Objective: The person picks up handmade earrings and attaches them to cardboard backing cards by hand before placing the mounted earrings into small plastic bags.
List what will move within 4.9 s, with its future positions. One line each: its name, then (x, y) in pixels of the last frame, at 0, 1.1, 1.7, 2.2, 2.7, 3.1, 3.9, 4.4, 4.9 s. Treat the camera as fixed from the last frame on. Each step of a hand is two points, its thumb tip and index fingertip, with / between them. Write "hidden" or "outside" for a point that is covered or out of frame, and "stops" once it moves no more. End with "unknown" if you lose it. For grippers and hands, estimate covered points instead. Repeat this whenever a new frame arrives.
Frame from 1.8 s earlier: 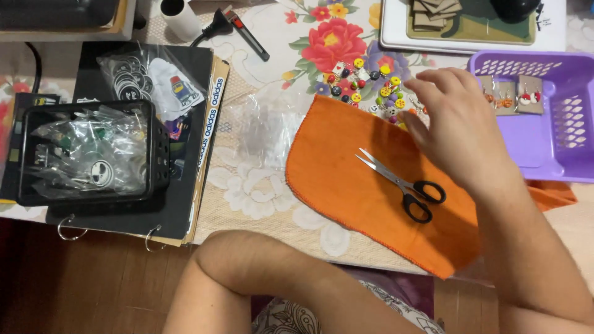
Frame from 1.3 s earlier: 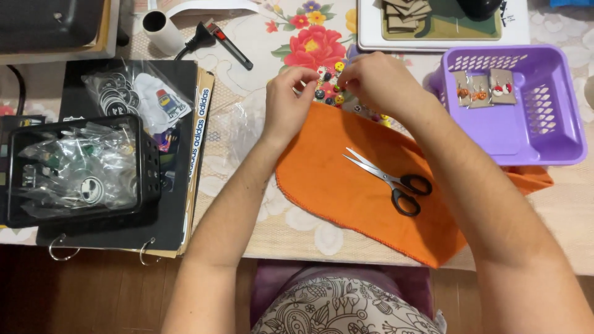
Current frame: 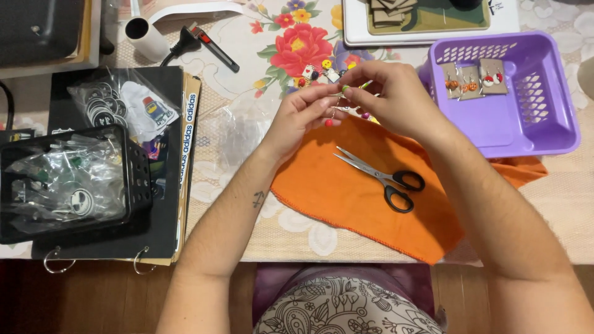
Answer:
black-handled scissors: (384, 179) (384, 179) (384, 179) (384, 179) (384, 179) (384, 179) (382, 175) (424, 183) (455, 190)
green and red striped bead earring: (344, 89) (344, 125) (382, 147) (390, 134) (388, 140) (383, 145) hidden hidden hidden
green and red striped bead earring: hidden hidden hidden hidden (364, 69) (366, 127) (355, 147) (343, 130) (344, 132)
left hand: (329, 101)/(341, 86) (338, 114)/(343, 106) (340, 78)/(345, 75) (362, 80)/(358, 88) (370, 75)/(369, 68) (357, 121)/(356, 119) (359, 137)/(356, 130) (341, 124)/(339, 118) (344, 131)/(340, 118)
right hand: (347, 92)/(342, 89) (350, 122)/(350, 120) (387, 140)/(389, 139) (397, 129)/(392, 129) (393, 134)/(388, 132) (387, 135)/(389, 126) (358, 166)/(364, 147) (420, 187)/(428, 184) (365, 160)/(365, 150)

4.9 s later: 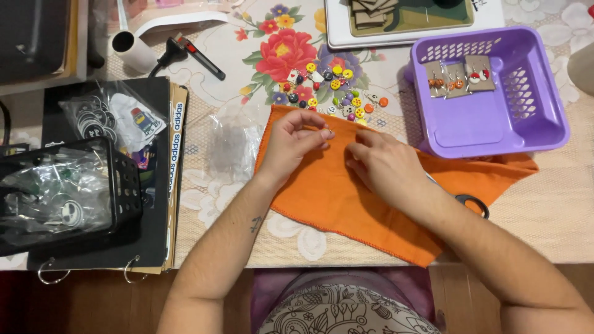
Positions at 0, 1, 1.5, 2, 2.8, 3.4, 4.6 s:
left hand: (329, 134)/(325, 122) (283, 116)/(281, 98) (311, 122)/(316, 111) (325, 134)/(321, 124) (330, 140)/(330, 122) (313, 120)/(321, 121) (322, 131)/(328, 127)
right hand: (353, 163)/(352, 153) (325, 129)/(330, 117) (330, 129)/(337, 118) (327, 132)/(332, 121) (331, 131)/(352, 114) (325, 135)/(324, 129) (327, 137)/(325, 135)

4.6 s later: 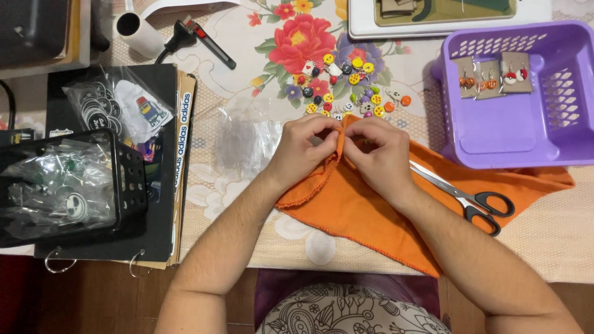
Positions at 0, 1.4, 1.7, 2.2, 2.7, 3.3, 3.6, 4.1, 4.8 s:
green and red striped bead earring: hidden hidden (348, 135) hidden hidden hidden hidden hidden (374, 129)
brown cardboard backing card: hidden hidden hidden hidden (392, 28) (380, 100) (384, 102) (378, 103) (370, 120)
brown cardboard backing card: hidden hidden hidden outside (359, 29) (350, 89) outside hidden hidden
left hand: (338, 131)/(345, 126) (349, 30)/(351, 43) outside outside (360, 44)/(354, 35) (349, 101)/(355, 87) outside (366, 105)/(368, 93) (357, 136)/(353, 130)
right hand: (344, 137)/(342, 136) (341, 138)/(342, 140) (349, 138)/(349, 141) (350, 137)/(351, 139) (353, 131)/(355, 135) (376, 113)/(377, 117) (385, 114)/(386, 118) (374, 116)/(379, 114) (370, 127)/(378, 129)

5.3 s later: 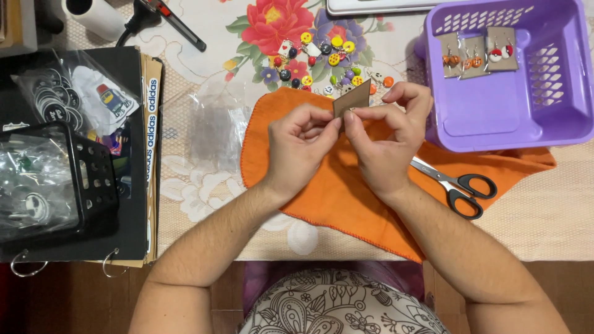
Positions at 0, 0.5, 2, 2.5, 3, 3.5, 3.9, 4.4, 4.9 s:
green and red striped bead earring: (351, 110) (352, 110) (337, 107) (340, 104) (326, 109) (320, 108) (323, 109) hidden hidden
brown cardboard backing card: (351, 101) (353, 101) (357, 95) (357, 92) (339, 96) (332, 101) (330, 103) (328, 106) (323, 109)
left hand: (336, 121)/(333, 114) (338, 123)/(335, 116) (316, 96)/(326, 93) (315, 93)/(318, 91) (286, 103)/(273, 89) (302, 88)/(297, 86) (308, 107)/(314, 88) (318, 104)/(314, 85) (315, 111)/(308, 99)
right hand: (346, 109)/(356, 111) (348, 108)/(358, 112) (370, 101)/(371, 96) (371, 98)/(372, 93) (349, 105)/(354, 102) (339, 111)/(346, 109) (336, 115)/(342, 111) (334, 119)/(340, 116) (330, 120)/(334, 119)

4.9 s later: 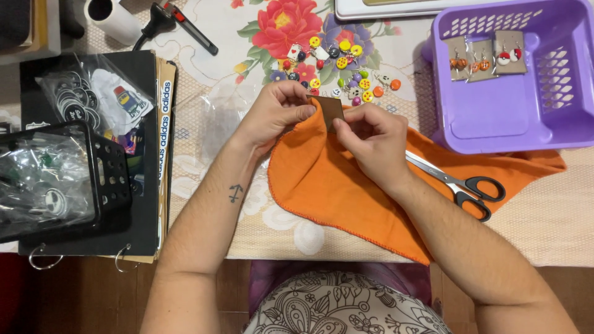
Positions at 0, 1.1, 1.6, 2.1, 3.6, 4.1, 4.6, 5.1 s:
green and red striped bead earring: hidden hidden hidden hidden hidden hidden (328, 110) (304, 126)
brown cardboard backing card: (329, 110) (338, 110) (337, 111) (338, 107) (341, 96) (344, 94) (340, 97) (314, 108)
left hand: (322, 112)/(315, 101) (322, 109)/(321, 97) (320, 108)/(323, 97) (320, 103)/(321, 95) (325, 102)/(326, 92) (325, 107)/(327, 93) (277, 59)/(282, 60) (293, 102)/(290, 113)
right hand: (336, 121)/(340, 120) (343, 119)/(346, 120) (340, 121)/(342, 121) (342, 118)/(344, 118) (347, 109)/(351, 107) (353, 105)/(354, 105) (357, 102)/(352, 98) (372, 113)/(370, 106)

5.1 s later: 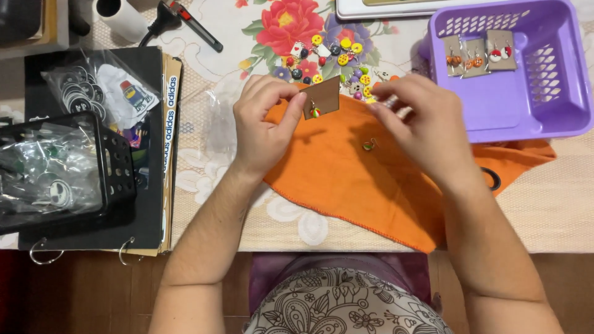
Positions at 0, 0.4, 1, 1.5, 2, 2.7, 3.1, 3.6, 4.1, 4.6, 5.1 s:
orange cloth: (373, 170) (373, 170) (373, 170) (373, 170) (373, 170) (373, 170) (373, 170) (373, 170) (373, 170) (375, 171) (382, 180)
green and red striped bead earring: (368, 146) (368, 146) (377, 135) (386, 125) (383, 119) (374, 143) (362, 144) (352, 138) (349, 140) (347, 140) (341, 139)
green and red striped bead earring: (315, 111) (308, 113) (302, 113) (320, 138) (325, 141) (330, 144) (330, 144) (330, 144) (330, 144) (330, 144) hidden
brown cardboard backing card: (321, 97) (312, 98) (307, 99) (325, 123) (325, 130) (336, 141) stops
left hand: (301, 92)/(298, 103) (299, 96)/(297, 109) (299, 99)/(299, 108) (313, 110)/(310, 121) (321, 117)/(318, 125) (324, 120)/(325, 119) (353, 142)/(354, 141) (347, 135)/(352, 137) (342, 129)/(345, 130) (291, 104)/(286, 100) (326, 116)/(339, 115)
right hand: (375, 105)/(374, 98) (381, 144)/(382, 139) (368, 154)/(373, 149) (385, 132)/(396, 126) (373, 126)/(380, 118) (371, 143)/(371, 149) (361, 146)/(362, 151) (357, 138)/(360, 134) (353, 139)/(359, 137) (353, 138)/(358, 136) (344, 139)/(346, 138)

